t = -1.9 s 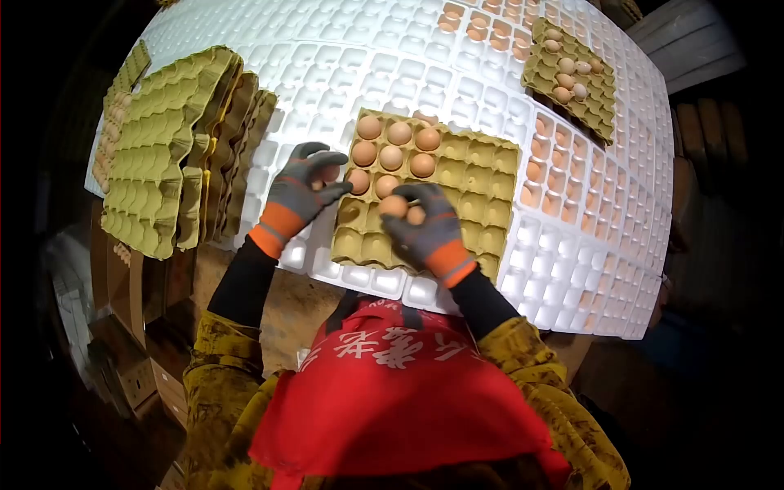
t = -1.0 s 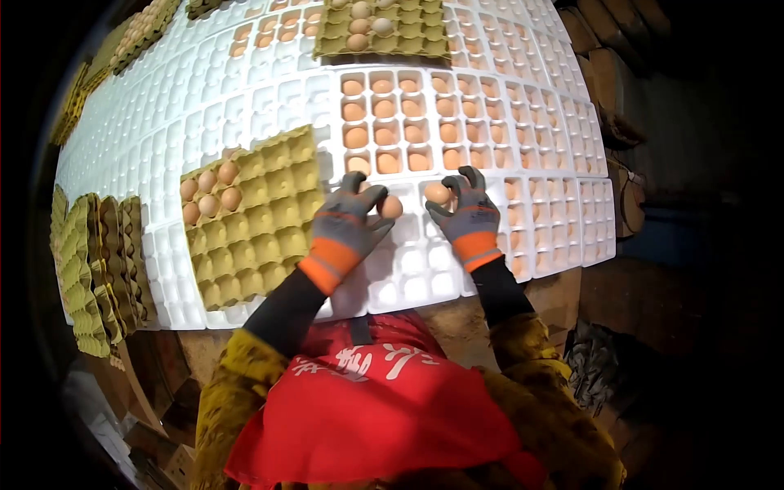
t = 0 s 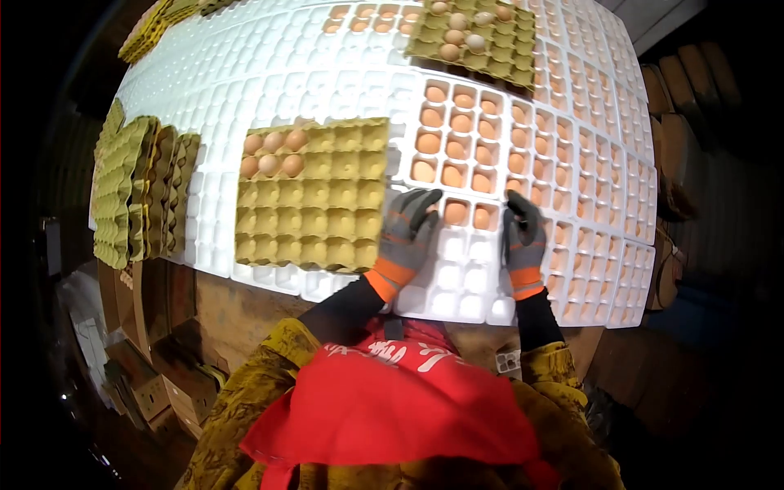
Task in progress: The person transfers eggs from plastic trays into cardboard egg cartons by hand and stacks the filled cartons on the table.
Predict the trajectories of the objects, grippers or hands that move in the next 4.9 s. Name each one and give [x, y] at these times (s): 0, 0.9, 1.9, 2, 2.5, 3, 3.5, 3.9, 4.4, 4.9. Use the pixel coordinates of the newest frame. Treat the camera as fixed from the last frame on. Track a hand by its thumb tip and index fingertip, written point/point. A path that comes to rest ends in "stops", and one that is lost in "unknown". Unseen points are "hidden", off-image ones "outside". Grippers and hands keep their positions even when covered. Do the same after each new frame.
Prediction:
yellow-green cardboard egg tray: [314, 196] [314, 196] [314, 196] [314, 196] [314, 196] [314, 196] [314, 196] [314, 196] [131, 129] [131, 190]
handful of brown eggs: [252, 157] [258, 159] [230, 142] [249, 148] [380, 211] [462, 242] [451, 242] stops
handful of brown eggs: [293, 153] [293, 164] [285, 142] [271, 144] [530, 261] [547, 277] [516, 277] hidden hidden hidden
left hand: [427, 217]/[436, 194] [258, 182]/[263, 156] [228, 149]/[231, 127] [243, 158]/[247, 132] [382, 230]/[381, 197] [471, 254]/[482, 238] [485, 292]/[502, 277] [268, 217]/[226, 207] [99, 273]/[76, 254] [116, 257]/[101, 272]
right hand: [509, 212]/[511, 194] [281, 184]/[278, 158] [270, 151]/[278, 134] [260, 158]/[267, 137] [517, 268]/[540, 254] [553, 271]/[559, 249] [515, 281]/[516, 261] [424, 255]/[440, 220] [192, 101]/[207, 63] [133, 125]/[135, 119]

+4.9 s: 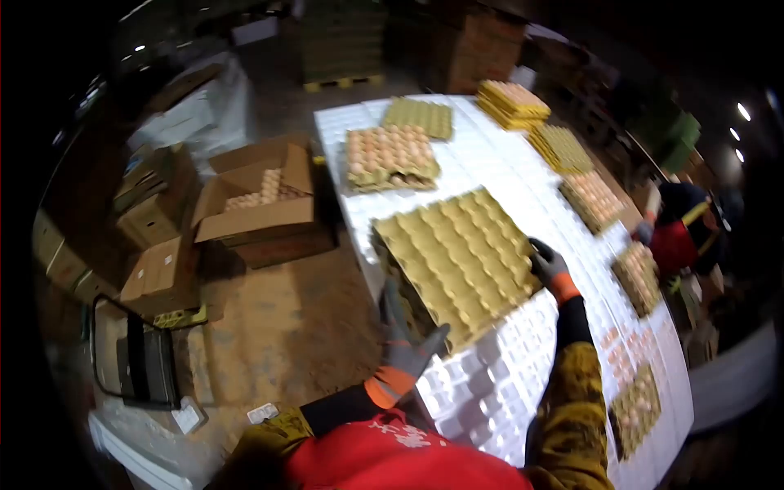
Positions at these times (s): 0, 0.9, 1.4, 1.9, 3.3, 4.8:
yellow-green cardboard egg tray: [459, 263] [394, 125] [398, 135] stops
stack of empty cardboard egg trays: [451, 279] [389, 139] [395, 144] stops
handful of brown eggs: hidden hidden [421, 293] [444, 289] outside hidden
handful of brown eggs: hidden hidden [438, 320] [457, 318] outside hidden
left hand: [440, 325]/[397, 285] [363, 137]/[368, 135] [409, 308]/[430, 301] [440, 298]/[456, 296] outside [436, 286]/[466, 279]
right hand: [531, 252]/[527, 240] [529, 332]/[535, 322] [421, 326]/[439, 313] [441, 323]/[467, 314] outside [496, 383]/[512, 367]

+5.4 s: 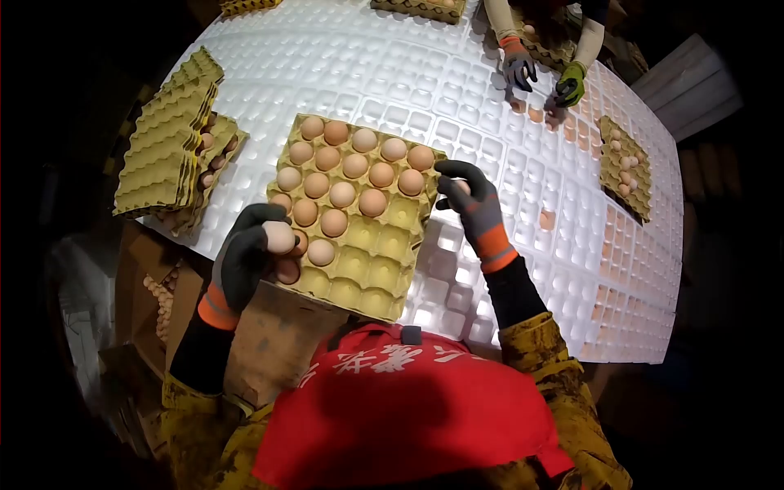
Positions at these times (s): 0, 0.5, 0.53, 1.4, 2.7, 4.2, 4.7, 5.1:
handful of brown eggs: [278, 236] [343, 160] [339, 155] [546, 153] [528, 108] hidden hidden hidden
handful of brown eggs: [458, 190] [464, 155] [455, 161] [589, 174] [634, 170] hidden hidden hidden
handful of brown eggs: hidden hidden hidden hidden hidden [348, 163] [261, 139] [306, 125]
handful of brown eggs: hidden hidden hidden hidden hidden [372, 120] [336, 116] [491, 164]
left hand: [274, 237]/[286, 223] [346, 163]/[360, 133] [347, 162]/[360, 133] [547, 162]/[546, 141] [527, 116]/[530, 104] [353, 176]/[354, 154] [261, 122]/[272, 104] [319, 127]/[290, 126]
right hand: [440, 183]/[438, 169] [442, 161]/[449, 133] [434, 166]/[442, 136] [584, 178]/[590, 170] [630, 171]/[631, 164] [377, 129]/[370, 110] [344, 130]/[328, 110] [481, 177]/[492, 150]

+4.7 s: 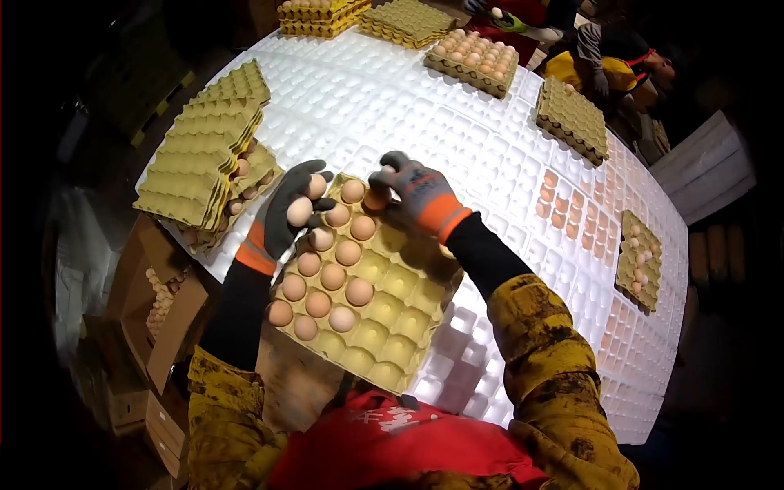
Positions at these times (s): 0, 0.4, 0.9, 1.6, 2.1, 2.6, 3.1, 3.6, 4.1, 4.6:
handful of brown eggs: [306, 200] [348, 187] [582, 241] [551, 226] hidden hidden hidden hidden hidden hidden
handful of brown eggs: [382, 190] [518, 266] [596, 255] [612, 265] hidden hidden hidden hidden hidden hidden
handful of brown eggs: hidden hidden hidden hidden [355, 328] [329, 332] [327, 274] [296, 237] [525, 253] [562, 266]
handful of brown eggs: hidden hidden hidden hidden [375, 303] [378, 269] [381, 219] [357, 243] [591, 312] [596, 289]
left hand: [310, 184]/[322, 163] [360, 193]/[332, 183] [583, 250]/[580, 235] [552, 226]/[557, 210] [308, 301]/[308, 278] [323, 338]/[327, 320] [329, 284]/[328, 265] [316, 237]/[295, 226] [527, 268]/[527, 244] [564, 272]/[567, 258]
right hand: [387, 206]/[375, 182] [508, 278]/[522, 252] [589, 262]/[601, 250] [610, 265]/[615, 254] [436, 338]/[430, 319] [391, 272]/[385, 246] [378, 226]/[374, 200] [358, 260]/[348, 240] [584, 315]/[592, 307] [600, 284]/[600, 277]

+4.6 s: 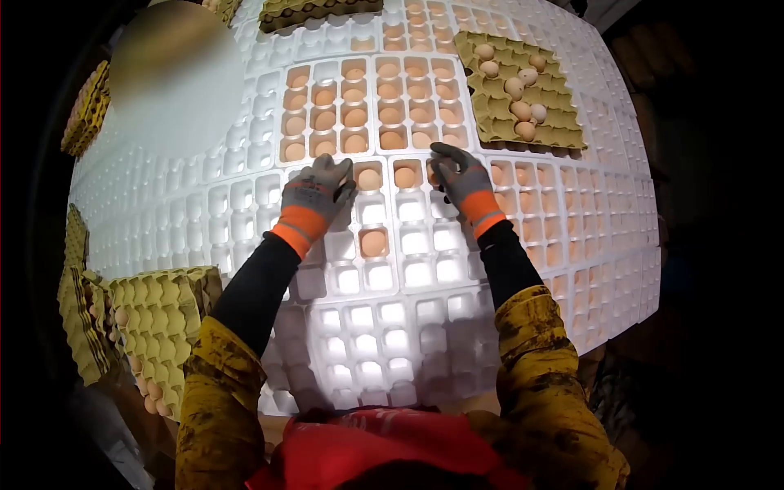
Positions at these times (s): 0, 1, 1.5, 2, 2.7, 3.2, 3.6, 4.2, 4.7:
handful of brown eggs: hidden [139, 403] [125, 413] [157, 419] [145, 406] [250, 296] [356, 212] [313, 218] hidden
handful of brown eggs: hidden [115, 333] [125, 376] [117, 389] [190, 390] [453, 261] [442, 208] [448, 204] hidden
left hand: [348, 189]/[346, 164] [156, 413]/[137, 399] [124, 419]/[118, 404] [161, 422]/[150, 411] [156, 417]/[140, 403] [256, 315]/[238, 280] [361, 217]/[356, 200] [320, 212]/[309, 185] [142, 371]/[137, 359]
right hand: [433, 165]/[435, 151] [119, 331]/[107, 335] [132, 378]/[119, 371] [134, 405]/[122, 399] [186, 402]/[187, 370] [439, 273]/[459, 249] [433, 202]/[437, 182] [453, 198]/[453, 175] [195, 398]/[197, 346]

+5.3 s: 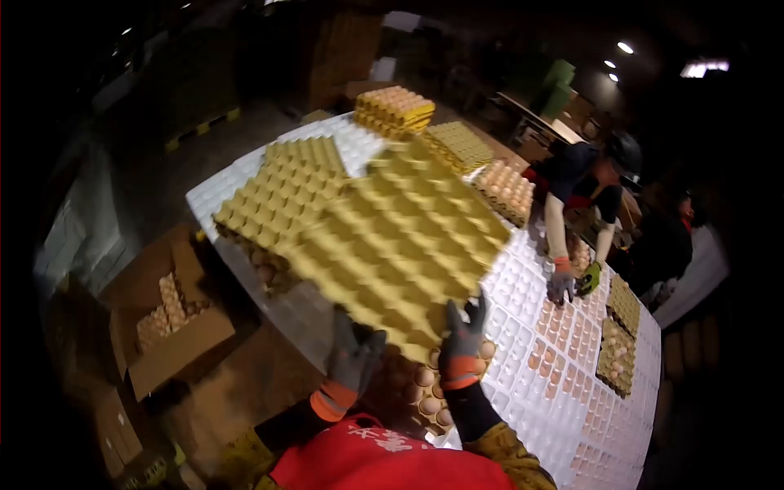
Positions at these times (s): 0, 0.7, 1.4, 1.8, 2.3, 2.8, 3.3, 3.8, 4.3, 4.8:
yellow-green cardboard egg tray: [394, 245] [272, 187] [283, 199] stops
handful of brown eggs: hidden hidden hidden [428, 392] [438, 381] [450, 365] [455, 363] [546, 386] [538, 375] [535, 374]
handful of brown eggs: hidden hidden hidden [456, 415] [486, 430] [500, 406] [477, 384] [574, 412] [589, 407] [576, 403]
left hand: [371, 339]/[359, 309] [241, 208]/[229, 208] [251, 225]/[221, 225] [421, 401]/[438, 379] [444, 379]/[450, 369] [466, 368]/[472, 359] [453, 369]/[457, 362] [544, 394]/[546, 380] [538, 368]/[542, 355] [533, 369]/[541, 360]
right hand: [447, 314]/[469, 292] [456, 366]/[467, 346] [463, 387]/[473, 370] [468, 427]/[474, 413] [488, 420]/[488, 407] [491, 405]/[496, 393] [469, 390]/[484, 374] [568, 414]/[578, 409] [596, 399]/[598, 392] [580, 399]/[586, 391]

